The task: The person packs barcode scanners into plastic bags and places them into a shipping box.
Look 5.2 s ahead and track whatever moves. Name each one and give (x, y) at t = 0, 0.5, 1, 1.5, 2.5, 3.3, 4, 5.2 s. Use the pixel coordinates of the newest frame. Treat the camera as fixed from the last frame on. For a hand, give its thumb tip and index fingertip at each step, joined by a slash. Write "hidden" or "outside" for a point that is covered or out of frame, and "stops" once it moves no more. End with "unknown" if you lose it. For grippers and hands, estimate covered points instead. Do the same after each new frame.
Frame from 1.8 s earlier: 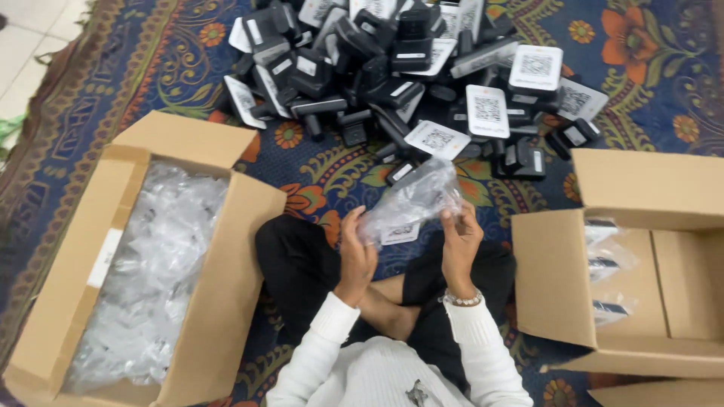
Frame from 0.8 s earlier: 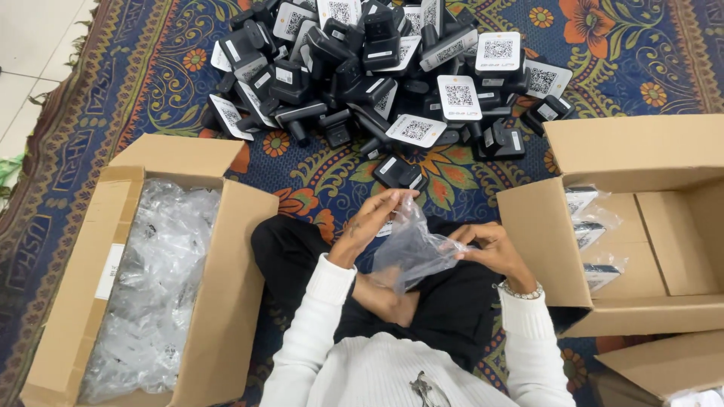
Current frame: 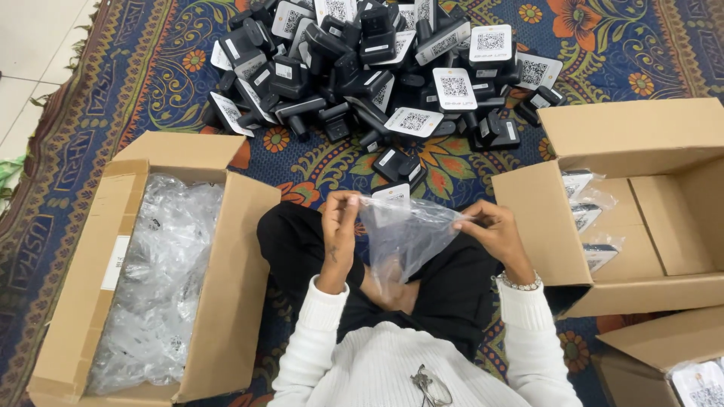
clear plastic bag: (405, 235) (397, 238) (408, 233) (417, 212) (414, 175) (390, 191) (399, 196) (405, 210)
left hand: (358, 200)/(361, 199) (342, 207)/(343, 204) (390, 209)/(381, 190) (345, 177)/(344, 175) (341, 187)/(349, 187) (334, 196)/(340, 200) (337, 197)/(337, 200) (353, 208)/(360, 189)
right hand: (458, 224)/(462, 222) (456, 217)/(453, 216) (424, 213)/(428, 211) (485, 206)/(489, 186) (479, 147)/(472, 150) (434, 215)/(447, 197) (447, 221)/(445, 217) (480, 207)/(459, 190)

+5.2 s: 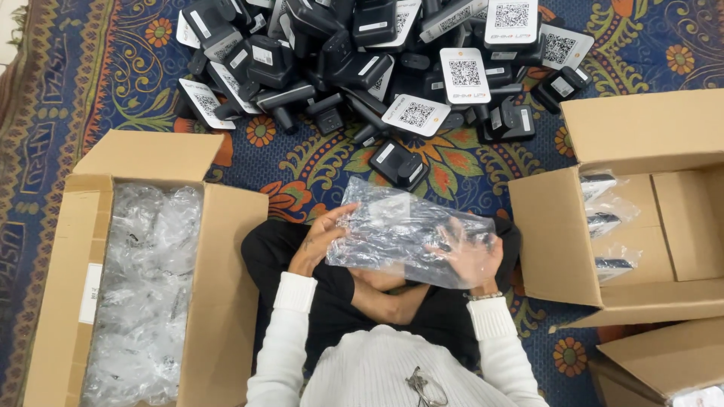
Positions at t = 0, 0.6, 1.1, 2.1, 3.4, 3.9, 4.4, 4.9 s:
clear plastic bag: (407, 235) (396, 221) (378, 217) (381, 219) (362, 206) (395, 182) (393, 185) (401, 188)
black scanner with white QR face: (390, 211) (390, 211) (390, 211) (390, 211) (445, 207) (471, 228) (449, 227) (434, 224)
left hand: (349, 232)/(357, 206) (332, 231)/(336, 198) (322, 229)/(327, 197) (333, 208)/(325, 187) (388, 240)/(343, 204) (416, 224)/(422, 192) (408, 229)/(413, 196) (428, 250)/(440, 219)
right hand: (494, 235)/(471, 215) (509, 256)/(453, 221) (437, 226)/(432, 224) (426, 226)/(421, 226) (469, 207)/(467, 201) (496, 230)/(482, 221) (473, 229)/(476, 215) (452, 229)/(462, 223)

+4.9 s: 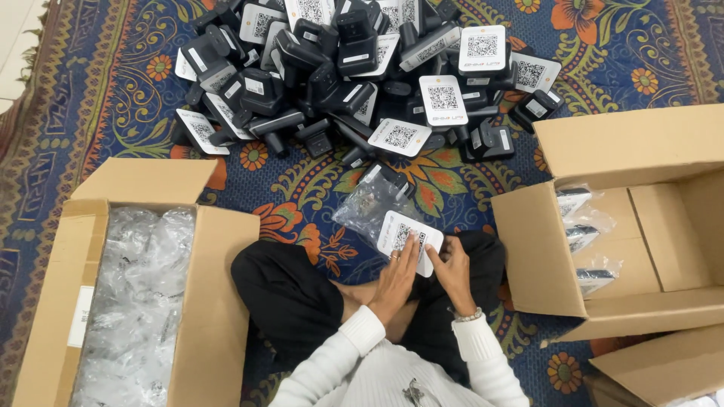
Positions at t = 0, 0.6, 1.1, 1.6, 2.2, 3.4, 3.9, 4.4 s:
clear plastic bag: (374, 208) (367, 228) (370, 258) (364, 252) (365, 241) (377, 239) stops
black scanner with white QR face: (409, 242) (393, 250) (372, 253) (366, 242) (364, 232) (376, 235) stops
left hand: (403, 267)/(412, 237) (398, 296)/(412, 269) (402, 317)/(411, 290) (392, 311)/(400, 294) (366, 278)/(373, 259) (348, 252)/(346, 248) (360, 246)/(364, 247) (357, 244)/(378, 225)
right hand: (426, 246)/(436, 240) (419, 271)/(414, 264) (392, 273)/(386, 269) (374, 258)/(375, 248) (374, 259)/(382, 238) (401, 245)/(412, 242) (406, 249)/(391, 245) (404, 262)/(401, 257)

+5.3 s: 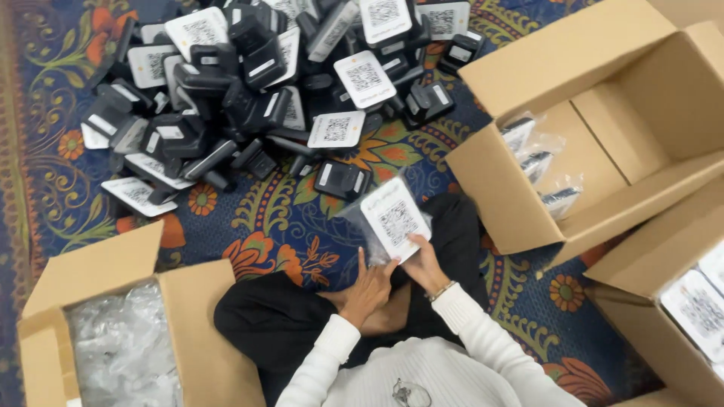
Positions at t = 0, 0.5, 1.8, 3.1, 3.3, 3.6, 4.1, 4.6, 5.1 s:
clear plastic bag: (387, 220) (649, 161) (544, 133) (550, 128) stops
black scanner with white QR face: (395, 219) (639, 174) (545, 135) (551, 129) stops
black scanner with white QR face: (343, 181) (343, 181) (343, 181) (343, 181) (337, 183) (337, 179) (357, 211) (350, 231) (313, 247)
left hand: (384, 281)/(394, 258) (461, 275)/(466, 241) (461, 276)/(462, 240) (341, 282)/(338, 274) (343, 280)/(340, 266) (358, 273)/(350, 264) (359, 261)/(322, 234) (341, 245)/(325, 233) (170, 333)/(157, 328)
right hand: (410, 236)/(400, 226) (670, 180)/(687, 168) (569, 134)/(579, 117) (361, 213)/(355, 191) (345, 192)/(352, 166) (336, 187)/(350, 159) (367, 198)/(369, 177) (380, 198)/(378, 190) (248, 304)/(241, 294)

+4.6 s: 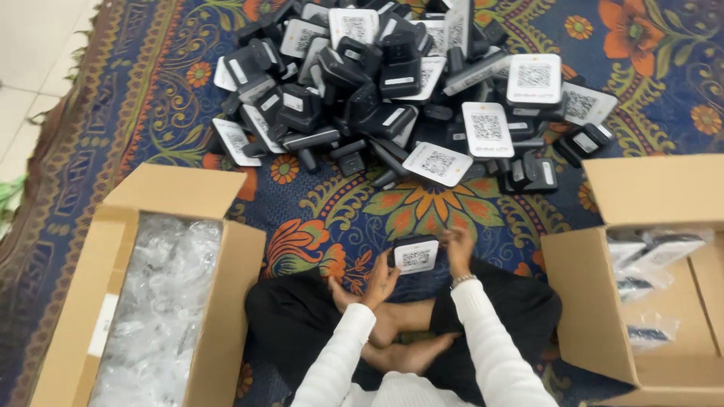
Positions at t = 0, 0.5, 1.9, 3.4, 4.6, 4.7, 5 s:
clear plastic bag: hidden hidden (381, 230) (386, 318) (383, 297) stops
left hand: (400, 265)/(389, 247) (226, 279)/(217, 269) (325, 252)/(314, 236) (386, 289)/(374, 265) (371, 311)/(361, 278) (366, 306)/(361, 279) (363, 296)/(358, 281)
right hand: (450, 236)/(452, 228) (302, 284)/(299, 272) (425, 225)/(427, 224) (386, 269)/(380, 258) (421, 248)/(423, 235) (423, 248)/(424, 235) (423, 254)/(425, 245)

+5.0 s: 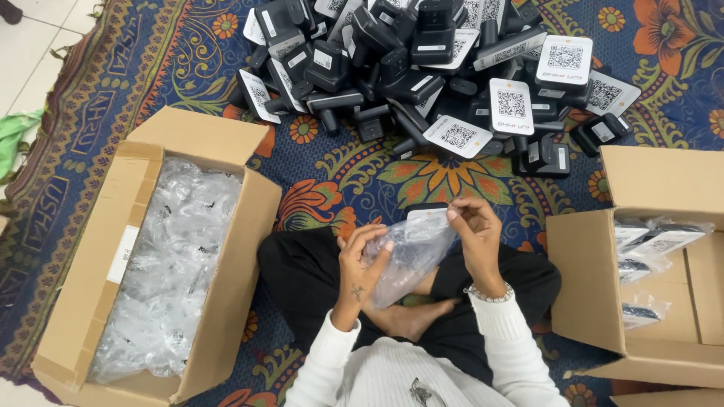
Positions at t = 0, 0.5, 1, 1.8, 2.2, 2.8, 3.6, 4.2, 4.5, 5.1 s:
clear plastic bag: (407, 254) (417, 262) (429, 276) (445, 275) (434, 217) (427, 204) (435, 212) (408, 225) (426, 282) (402, 275)
left hand: (391, 247)/(387, 233) (394, 240)/(393, 231) (399, 249)/(397, 242) (401, 256)/(402, 244) (401, 231)/(398, 228) (387, 226)/(387, 224) (397, 247)/(400, 233) (406, 245)/(409, 230) (398, 238)/(394, 233) (407, 239)/(407, 228)
right hand: (452, 213)/(456, 204) (428, 238)/(431, 227) (439, 238)/(442, 227) (473, 219)/(482, 205) (399, 280)/(423, 266) (458, 249)/(458, 246) (473, 253)/(470, 248) (428, 249)/(432, 241) (425, 243)/(422, 233) (412, 243)/(411, 227)

